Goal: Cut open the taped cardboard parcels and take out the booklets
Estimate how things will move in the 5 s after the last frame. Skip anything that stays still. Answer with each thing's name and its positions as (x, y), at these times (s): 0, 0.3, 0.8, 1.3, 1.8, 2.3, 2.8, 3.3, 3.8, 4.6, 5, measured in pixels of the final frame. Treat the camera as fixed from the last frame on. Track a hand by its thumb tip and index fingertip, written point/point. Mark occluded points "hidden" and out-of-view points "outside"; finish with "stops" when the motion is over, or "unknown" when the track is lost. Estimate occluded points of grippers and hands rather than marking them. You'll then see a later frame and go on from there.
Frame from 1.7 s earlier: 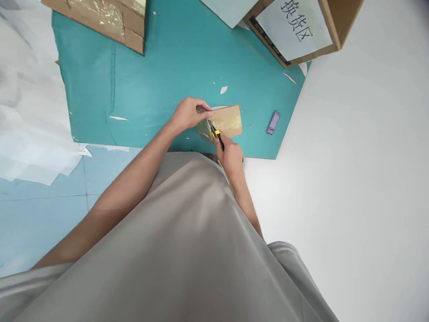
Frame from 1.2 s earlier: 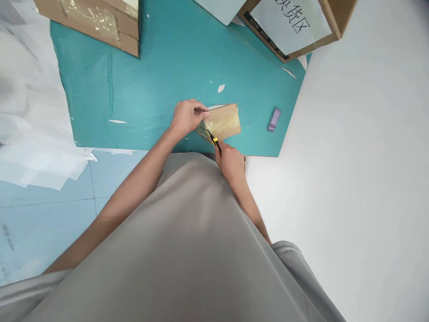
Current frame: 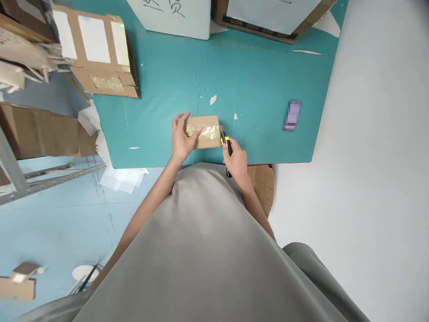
small taped cardboard box: (203, 132) (204, 132) (204, 133) (204, 133) (199, 133) (182, 136) (202, 140) (201, 136) (203, 136) (195, 138) (198, 137)
yellow and black utility knife: (228, 145) (226, 143) (225, 143) (224, 137) (226, 154) (216, 143) (232, 138) (193, 141) (194, 139) (240, 138) (229, 142)
left hand: (204, 130)/(192, 114) (204, 129)/(193, 116) (205, 130)/(194, 117) (204, 131)/(193, 118) (198, 131)/(187, 118) (156, 136)/(153, 128) (179, 143)/(178, 133) (184, 145)/(184, 136) (184, 146)/(182, 136) (170, 144)/(166, 137) (173, 144)/(171, 138)
right hand: (225, 144)/(225, 140) (226, 145)/(225, 138) (225, 147)/(228, 137) (225, 145)/(227, 133) (226, 160)/(228, 153) (214, 135)/(213, 139) (230, 142)/(233, 138) (196, 143)/(199, 138) (198, 140)/(198, 140) (233, 138)/(233, 139) (221, 138)/(225, 143)

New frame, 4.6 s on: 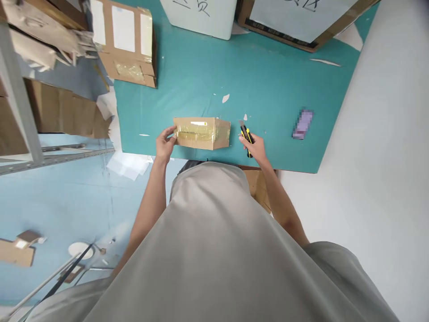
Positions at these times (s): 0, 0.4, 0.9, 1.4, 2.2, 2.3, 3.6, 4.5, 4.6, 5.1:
small taped cardboard box: (202, 133) (206, 132) (217, 135) (216, 133) (217, 137) (216, 137) (219, 136) stops
yellow and black utility knife: (247, 138) (236, 141) (238, 132) (206, 145) (203, 154) (205, 159) (239, 141) (243, 142) (246, 151) (263, 138)
left hand: (178, 135)/(175, 128) (181, 137)/(180, 130) (195, 127)/(199, 122) (202, 127)/(202, 124) (203, 130)/(203, 128) (203, 131)/(204, 129) (219, 135)/(204, 116) (219, 133)/(205, 119) (219, 132)/(205, 118) (214, 137)/(197, 119)
right hand: (240, 137)/(240, 139) (229, 136)/(231, 142) (235, 135)/(238, 135) (209, 150)/(213, 139) (207, 161)/(213, 154) (209, 166)/(213, 159) (239, 147)/(241, 135) (244, 151)/(247, 140) (247, 160)/(248, 151) (261, 141)/(268, 136)

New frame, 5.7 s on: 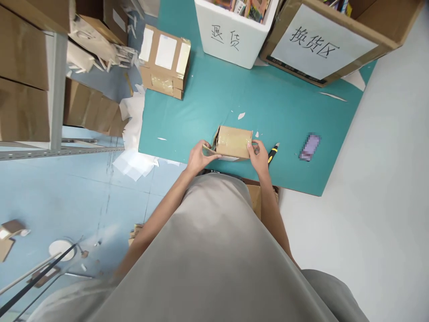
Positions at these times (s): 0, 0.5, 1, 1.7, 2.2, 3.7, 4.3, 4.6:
small taped cardboard box: (233, 143) (232, 134) (225, 158) (219, 155) (226, 151) (238, 133) (222, 133) (232, 134)
white foam wrapping sheet: hidden hidden (206, 143) hidden hidden (219, 158) stops
left hand: (219, 154)/(209, 148) (213, 134)/(209, 127) (216, 144)/(218, 150) (209, 150)/(206, 150) (216, 146)/(211, 143) (215, 135)/(212, 126) (199, 133)/(196, 121) (202, 137)/(201, 124)
right hand: (248, 145)/(249, 143) (255, 144)/(253, 141) (249, 153)/(242, 156) (239, 156)/(245, 151) (247, 154)/(248, 151) (272, 149)/(258, 139) (256, 148)/(261, 128) (270, 138)/(296, 121)

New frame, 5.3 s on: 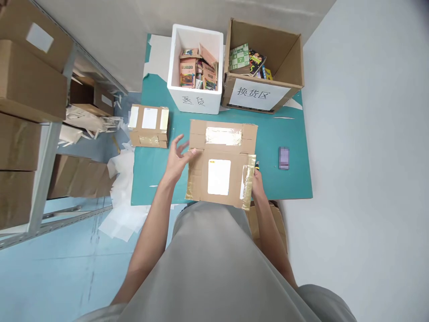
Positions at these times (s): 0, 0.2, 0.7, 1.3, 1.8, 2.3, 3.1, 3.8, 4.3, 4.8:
small taped cardboard box: (221, 165) (222, 164) (215, 158) (226, 156) (223, 157) (226, 159) (236, 175) (238, 276) outside outside
left hand: (197, 149)/(188, 138) (202, 159)/(200, 154) (205, 164)/(201, 158) (222, 170)/(229, 166) (201, 165)/(201, 162) (207, 166)/(204, 163) (216, 178)/(214, 172) (233, 264)/(235, 251) outside outside
right hand: (245, 168)/(243, 171) (247, 163)/(243, 165) (237, 164)/(242, 157) (231, 167)/(226, 165) (248, 167)/(241, 166) (254, 167)/(254, 174) (259, 185)/(255, 182) outside/(238, 310) outside outside

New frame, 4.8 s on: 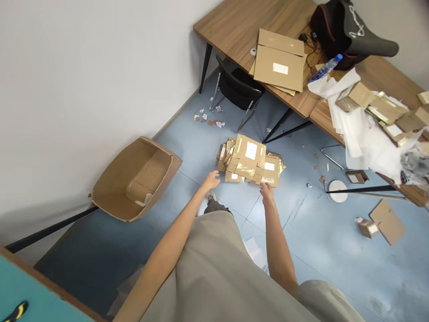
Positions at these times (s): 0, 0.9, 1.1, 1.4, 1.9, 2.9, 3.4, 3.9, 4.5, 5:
left hand: (222, 181)/(221, 173) outside outside outside unknown
right hand: (259, 181)/(259, 178) (96, 291)/(102, 281) outside outside outside outside outside outside outside outside

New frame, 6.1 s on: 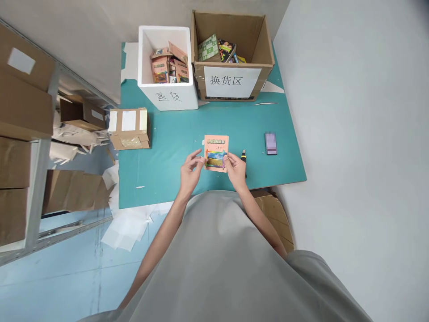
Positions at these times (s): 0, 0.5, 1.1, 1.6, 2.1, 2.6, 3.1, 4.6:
pink booklet: (216, 153) (215, 153) (218, 155) (208, 153) (214, 154) (214, 155) (211, 154) (209, 159)
left hand: (205, 159)/(206, 157) (208, 161)/(208, 160) (208, 161)/(208, 157) (204, 160)/(204, 158) (210, 162)/(208, 166) (199, 158)/(200, 162) (210, 163)/(211, 161) (196, 163)/(199, 157)
right hand: (224, 156)/(220, 153) (225, 155)/(224, 149) (226, 155)/(221, 154) (221, 157)/(221, 149) (222, 156)/(217, 154) (222, 157)/(216, 155) (213, 160)/(215, 154) (223, 160)/(219, 155)

